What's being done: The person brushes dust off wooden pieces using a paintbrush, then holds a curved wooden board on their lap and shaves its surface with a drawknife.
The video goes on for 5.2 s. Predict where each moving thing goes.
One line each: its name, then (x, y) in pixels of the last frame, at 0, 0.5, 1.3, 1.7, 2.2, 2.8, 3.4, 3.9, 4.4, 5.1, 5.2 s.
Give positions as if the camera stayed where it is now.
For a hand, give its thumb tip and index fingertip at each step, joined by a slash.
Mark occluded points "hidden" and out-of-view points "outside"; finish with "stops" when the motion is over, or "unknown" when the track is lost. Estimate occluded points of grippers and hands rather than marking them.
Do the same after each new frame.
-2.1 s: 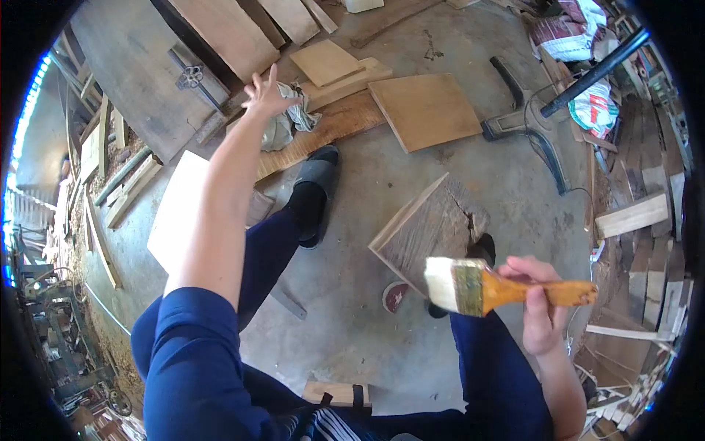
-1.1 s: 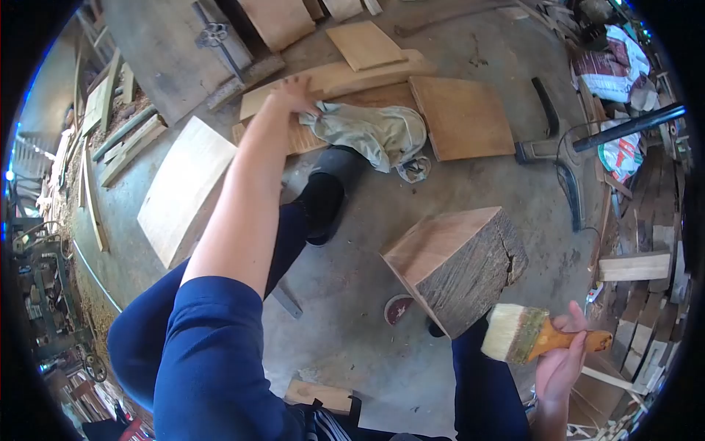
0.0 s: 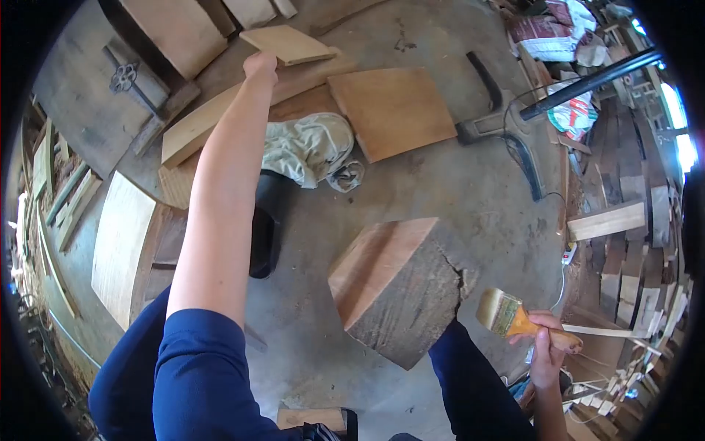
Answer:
paintbrush with orange handle: (522, 322) (524, 330) (524, 335) (524, 335) (526, 325) (642, 345) (594, 379) (581, 350) (540, 322) (564, 338) (559, 331)
small thin wooden panel: (287, 44) (305, 41) stops
thick curved wooden board: (237, 101) (237, 101) (255, 95) (243, 88) (239, 75) hidden (405, 318) (380, 251) (369, 243) (383, 244) (384, 246)
left hand: (275, 44)/(271, 47) (312, 30)/(306, 35) (251, 120)/(244, 82) (247, 102)/(250, 80) (239, 91)/(229, 73) unknown
right hand: (542, 329)/(532, 318) (548, 336)/(539, 328) (549, 338)/(538, 321) (549, 341)/(541, 319) (558, 331)/(549, 311) unknown

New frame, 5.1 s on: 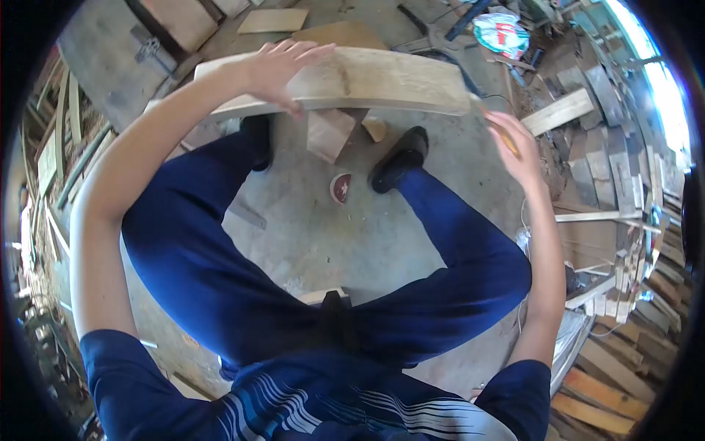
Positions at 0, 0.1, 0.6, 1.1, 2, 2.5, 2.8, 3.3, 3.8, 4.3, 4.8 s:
paintbrush with orange handle: (493, 125) (506, 148) (453, 180) (421, 164) (332, 207) stops
bevel gauge with steel blade and wooden handle: (247, 214) (247, 214) (247, 214) (247, 214) (201, 237) (162, 258) (88, 152) (419, 64) (475, 78) (457, 93) (452, 99)
left hand: (287, 113)/(333, 45) (303, 112)/(335, 45) (312, 119)/(328, 49) (259, 26)/(250, 17) (221, 206)/(224, 207) (174, 233)/(171, 233) (85, 160)/(77, 171) (416, 67)/(404, 52) (428, 73)/(425, 54) (406, 69)/(396, 62) (402, 92)/(395, 81)
right hand: (495, 130)/(491, 116) (503, 151)/(501, 141) (449, 178)/(449, 176) (417, 172)/(408, 160) (331, 233)/(315, 215) (331, 220)/(325, 207) (343, 179)/(334, 161) (456, 103)/(454, 58) (511, 97)/(509, 80) (490, 107)/(490, 92) (479, 110)/(478, 97)

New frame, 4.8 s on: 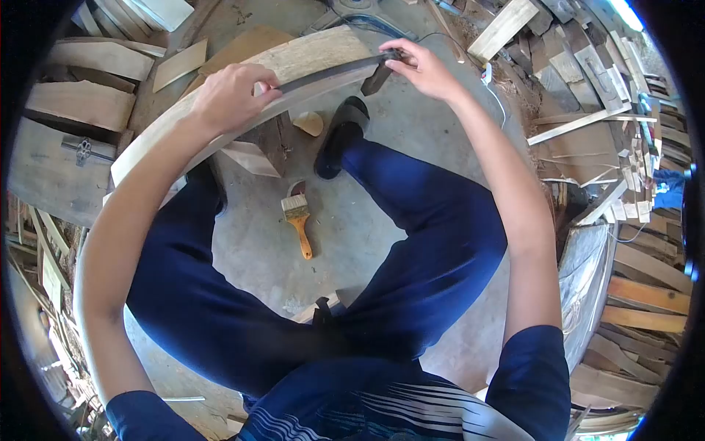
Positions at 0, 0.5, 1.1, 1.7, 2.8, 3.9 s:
bevel gauge with steel blade and wooden handle: (347, 67) (340, 69) (336, 70) (334, 70) (334, 81) (332, 84)
right hand: (386, 63)/(380, 49) (384, 63)/(378, 46) (381, 61)/(377, 46) (381, 55)/(375, 48) (380, 65)/(380, 64) (370, 76)/(381, 69)

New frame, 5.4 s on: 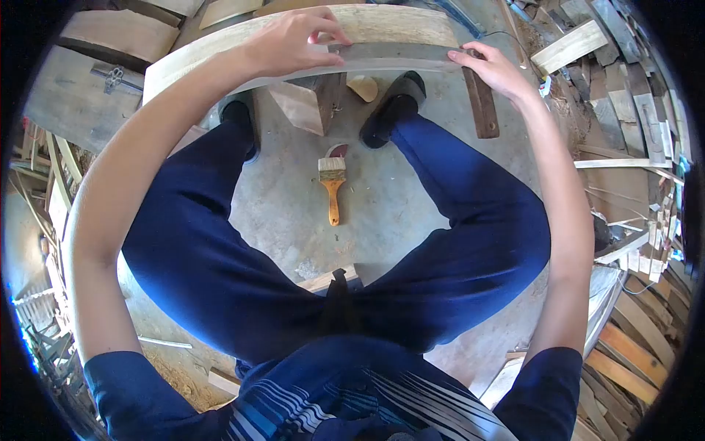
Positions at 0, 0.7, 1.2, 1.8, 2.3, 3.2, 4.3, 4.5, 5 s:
bevel gauge with steel blade and wooden handle: (408, 51) (411, 51) (415, 49) (427, 33) (418, 33) (411, 34) stops
left hand: (340, 57)/(345, 42) (338, 62)/(344, 42) (338, 58)/(343, 37) (344, 41)/(355, 18) (333, 31)/(329, 16) (324, 37)/(329, 20) (314, 85)/(344, 26) (312, 76)/(347, 28) (313, 67)/(345, 24)
right hand: (448, 54)/(460, 51) (450, 55)/(460, 49) (458, 53)/(463, 44) (473, 41)/(476, 30) (462, 40)/(464, 36) (459, 41)/(459, 37) (453, 43)/(460, 37) (450, 40)/(459, 34) (471, 26)/(469, 34)

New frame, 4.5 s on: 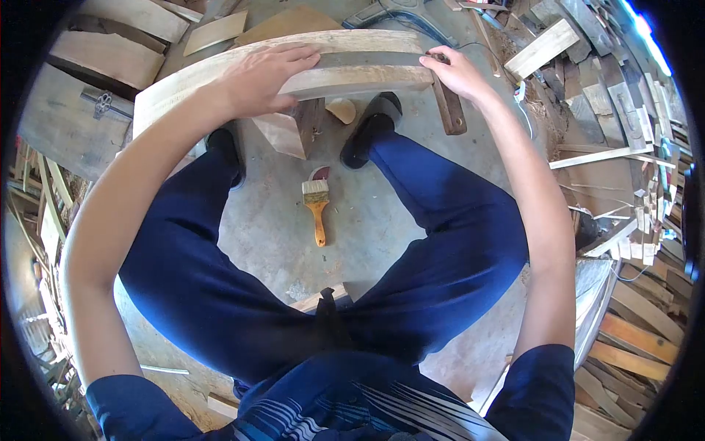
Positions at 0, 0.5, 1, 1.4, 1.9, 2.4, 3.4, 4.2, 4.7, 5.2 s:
left hand: (291, 103)/(322, 55) (291, 94)/(319, 51) (304, 105)/(318, 52) (311, 103)/(316, 51) (310, 99)/(318, 51) (307, 100)/(318, 50) (308, 103)/(315, 51) (303, 102)/(317, 49) (310, 102)/(317, 50) (310, 101)/(315, 50)
right hand: (420, 58)/(428, 51) (438, 42)/(438, 50) (427, 64)/(446, 63) (426, 68)/(439, 69) (432, 65)/(441, 68) (429, 356)/(387, 337) (391, 180)/(357, 255) (192, 400)/(195, 418) (233, 418)/(229, 429) (240, 418)/(231, 424)

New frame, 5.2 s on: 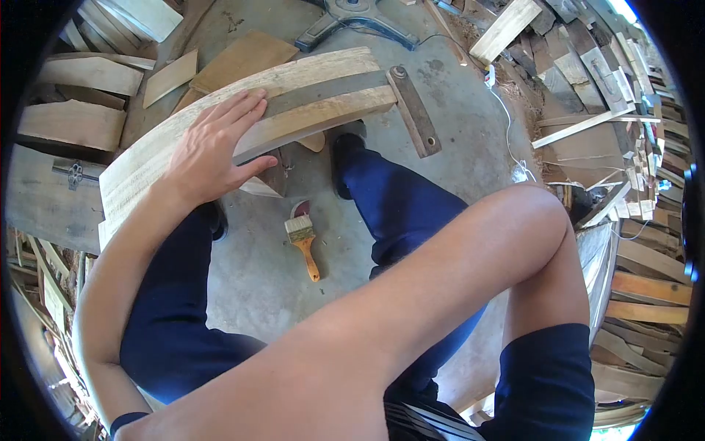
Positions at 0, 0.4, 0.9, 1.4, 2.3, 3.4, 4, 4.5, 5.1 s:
bevel gauge with steel blade and wooden handle: (338, 86) (338, 85) (343, 85) (343, 85) (330, 83) (323, 66) (322, 68) (320, 69) (323, 60)
left hand: (267, 159)/(260, 100) (265, 159)/(263, 98) (264, 158)/(262, 98) (268, 160)/(266, 114) (280, 152)/(260, 96) (277, 128)/(263, 85) (280, 136)/(262, 86) (281, 135)/(261, 87) (285, 133)/(261, 82)
right hand: outside outside outside (192, 334)/(199, 314) (394, 64)/(392, 81) (387, 51)/(381, 69) (387, 55)/(384, 70) (385, 55)/(380, 67) (387, 44)/(380, 57)

